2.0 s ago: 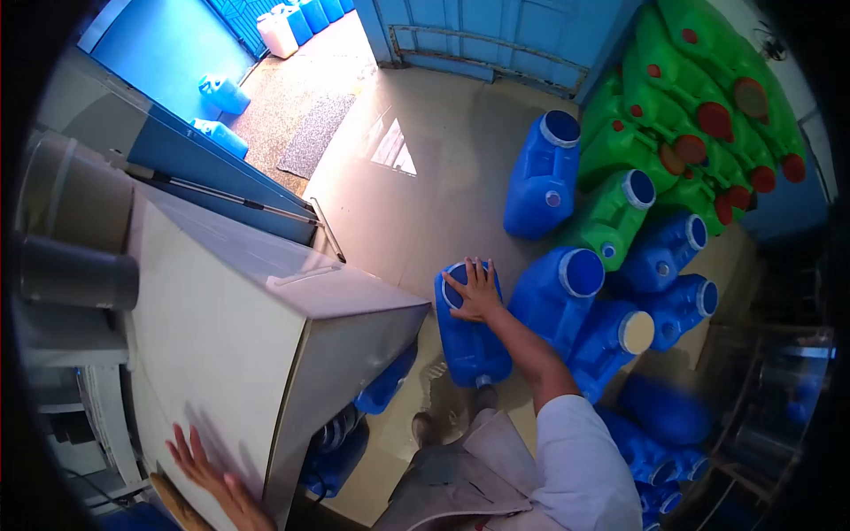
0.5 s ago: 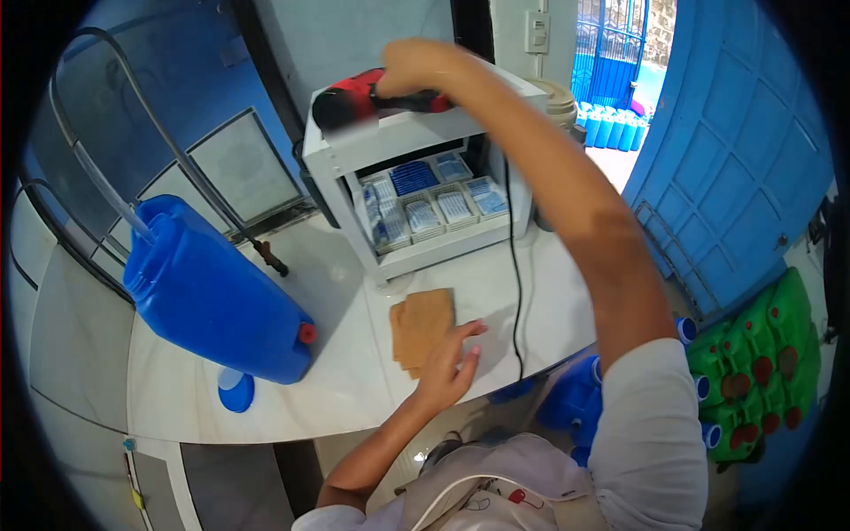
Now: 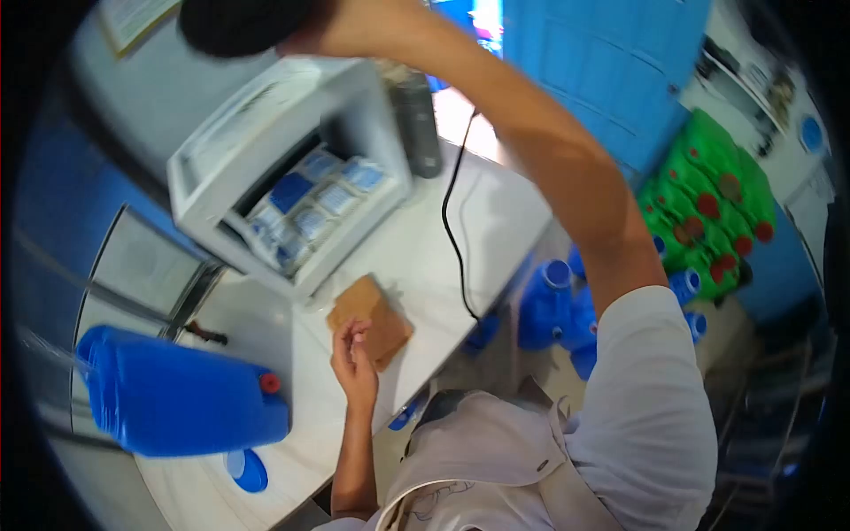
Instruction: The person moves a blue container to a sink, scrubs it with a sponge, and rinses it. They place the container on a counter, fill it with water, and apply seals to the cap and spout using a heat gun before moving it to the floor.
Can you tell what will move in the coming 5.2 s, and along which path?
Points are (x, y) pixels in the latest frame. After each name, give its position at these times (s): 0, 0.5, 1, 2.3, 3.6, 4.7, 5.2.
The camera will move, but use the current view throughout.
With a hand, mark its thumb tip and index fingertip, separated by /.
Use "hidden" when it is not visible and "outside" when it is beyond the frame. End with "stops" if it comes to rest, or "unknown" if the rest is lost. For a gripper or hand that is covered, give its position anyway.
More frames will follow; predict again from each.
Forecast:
red and black heat gun: (272, 19) (642, 294) (590, 259) (584, 277) (186, 150) stops
small printed shrink seal: hidden hidden hidden hidden hidden (282, 288) (301, 392)
left hand: (358, 332)/(354, 314) (469, 268)/(461, 250) (475, 273)/(457, 256) (480, 271)/(457, 253) (288, 415)/(281, 404) (273, 298)/(280, 291) (283, 391)/(287, 391)
right hand: (284, 50)/(292, 31) (631, 312)/(630, 314) (583, 271)/(584, 273) (578, 285)/(579, 287) (204, 154)/(199, 133) (284, 282)/(277, 274) (291, 380)/(294, 381)

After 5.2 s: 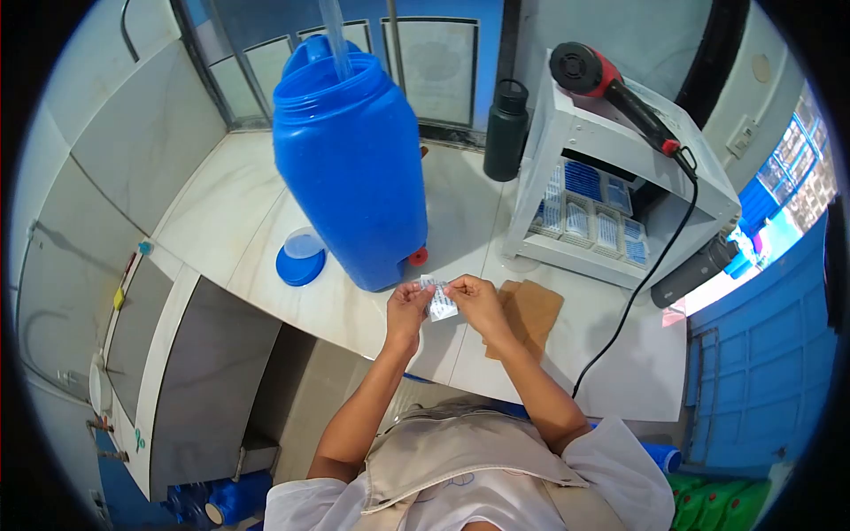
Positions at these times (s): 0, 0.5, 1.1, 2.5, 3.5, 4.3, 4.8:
red and black heat gun: (598, 76) (598, 76) (598, 76) (592, 73) (644, 340) (542, 320) (523, 308)
small printed shrink seal: (440, 300) (396, 307) (430, 294) (425, 254) (419, 254) stops
left hand: (431, 282)/(433, 286) (388, 304)/(384, 314) (416, 291)/(414, 293) (425, 272)/(428, 259) (429, 272)/(429, 262) (427, 273)/(426, 264) (401, 264)/(412, 254)
right hand: (446, 285)/(444, 287) (414, 262)/(417, 249) (436, 285)/(441, 294) (624, 108)/(621, 97) (625, 403)/(613, 369) (528, 360)/(523, 350) (512, 351)/(507, 337)

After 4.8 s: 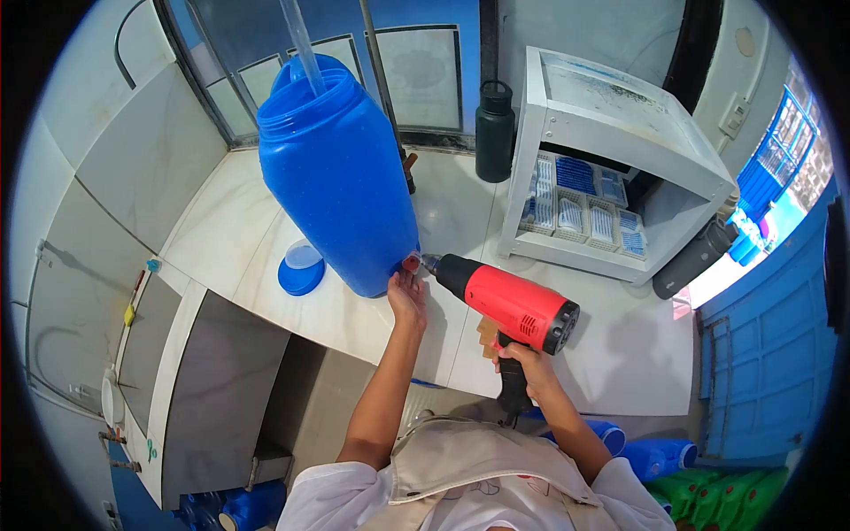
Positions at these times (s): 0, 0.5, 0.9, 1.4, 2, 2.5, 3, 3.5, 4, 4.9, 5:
red and black heat gun: (511, 305) (504, 302) (594, 281) (611, 64) (595, 85) stops
blue water container with red tap: (339, 182) (339, 182) (339, 182) (339, 182) (339, 182) (344, 167) (316, 202) (309, 218) (315, 227) stops
large blue screw cap: (301, 275) (301, 275) (301, 275) (301, 275) (254, 241) (249, 251) stops
translucent inner lid: (304, 255) (304, 255) (304, 255) (304, 255) (258, 230) stops
left hand: (395, 269)/(406, 258) (390, 281)/(401, 267) (297, 318)/(309, 300) (253, 215)/(257, 206) (269, 246)/(254, 236) (289, 137)/(312, 136) (235, 273)/(251, 253) (261, 327)/(270, 299) (424, 340)/(406, 302) (441, 263)/(438, 255) (441, 273)/(431, 256)
right hand: (502, 348)/(497, 335) (497, 343)/(491, 330) (566, 338)/(564, 317) (626, 86)/(634, 77) (421, 167)/(439, 149) (348, 210)/(390, 195) (424, 150)/(409, 153) (604, 224)/(602, 210) (636, 232)/(637, 233) (470, 255)/(469, 263) (462, 259)/(466, 266)

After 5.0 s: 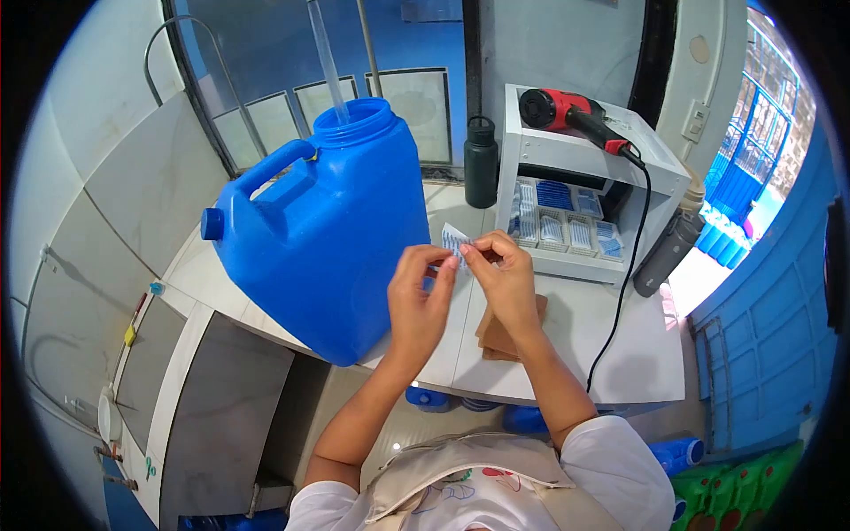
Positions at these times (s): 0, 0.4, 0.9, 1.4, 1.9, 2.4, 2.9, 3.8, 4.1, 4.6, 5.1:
red and black heat gun: (560, 112) (560, 112) (560, 112) (555, 109) (565, 100) (669, 194) (472, 335) (292, 334) (269, 330) (251, 344) (402, 278)
small printed shrink seal: (456, 244) (434, 256) (448, 253) (263, 223) (201, 224) (192, 233) (205, 227) (210, 222) stops
left hand: (449, 255)/(441, 244) (421, 251)/(421, 247) (440, 245)/(439, 247) (254, 229)/(258, 237) (211, 214)/(197, 222) (173, 223)/(181, 222) (188, 232)/(187, 225) (203, 240)/(169, 213) (202, 254)/(160, 228) (199, 273)/(161, 234) (193, 246)/(181, 210)
right hand: (463, 248)/(467, 255) (439, 254)/(429, 249) (458, 243)/(455, 246) (565, 101)/(568, 95) (577, 113)/(581, 102) (635, 253)/(629, 225) (398, 452)/(419, 369) (255, 417)/(273, 381) (240, 410)/(258, 374) (234, 426)/(253, 390) (364, 369)/(385, 325)

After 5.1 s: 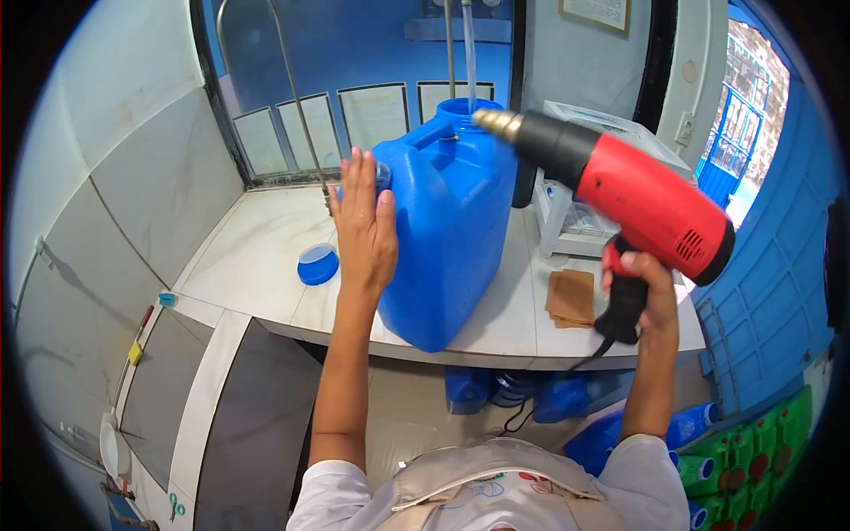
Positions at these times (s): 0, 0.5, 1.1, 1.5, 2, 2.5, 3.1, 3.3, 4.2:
red and black heat gun: (635, 199) (616, 116) (605, 127) stops
blue water container with red tap: (445, 228) (445, 228) (436, 213) (428, 202) (440, 182) (436, 184) (448, 189) stops
large blue screw cap: (317, 268) (317, 268) (317, 268) (317, 268) (317, 268) (325, 261) (488, 323) (514, 310) (542, 290)
translucent inner lid: (315, 254) (315, 254) (315, 254) (315, 254) (315, 254) (321, 245) (508, 279) (550, 265) (550, 265)
left hand: (374, 189)/(354, 150) (421, 218)/(371, 190) (434, 298)/(400, 299) (343, 231)/(347, 219) (365, 176)/(378, 172) (341, 257)/(317, 243) (495, 333)/(485, 300) (523, 314)/(502, 278) (521, 272)/(529, 284)
right hand: (628, 253)/(610, 238) (625, 128)/(627, 121) (493, 162)/(473, 165) (510, 209)/(499, 208) (505, 228)/(500, 224) (479, 190)/(469, 195) (577, 220)/(571, 222) (572, 210)/(571, 206) (583, 189)/(583, 183)

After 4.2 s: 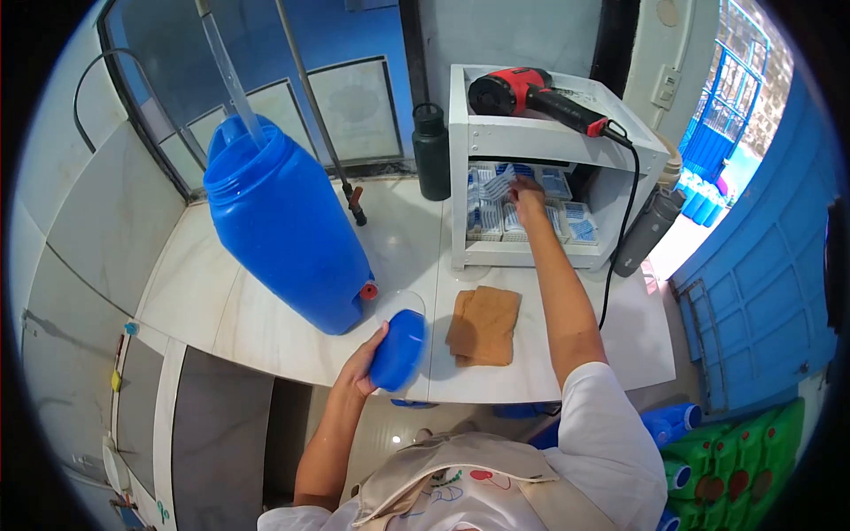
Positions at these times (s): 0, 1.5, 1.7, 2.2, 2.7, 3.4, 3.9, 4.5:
large blue screw cap: (398, 350) (417, 298) (418, 294) (421, 286) (411, 276) (405, 290) (428, 300) (434, 311)
large printed shrink band: (502, 183) (408, 285) (408, 283) (402, 275) (406, 284) (411, 282) (427, 277) (426, 290)
left hand: (384, 318)/(403, 328) (401, 281)/(409, 278) (401, 279)/(408, 275) (393, 278)/(400, 274) (376, 265)/(380, 261) (374, 283)/(385, 273) (393, 294)/(404, 279) (410, 314)/(421, 299)
right hand: (507, 178)/(510, 169) (457, 278)/(454, 257) (439, 283)/(437, 266) (417, 295)/(421, 269) (465, 301)/(455, 281) (465, 269)/(458, 258) (471, 262)/(471, 258) (458, 258)/(446, 244)

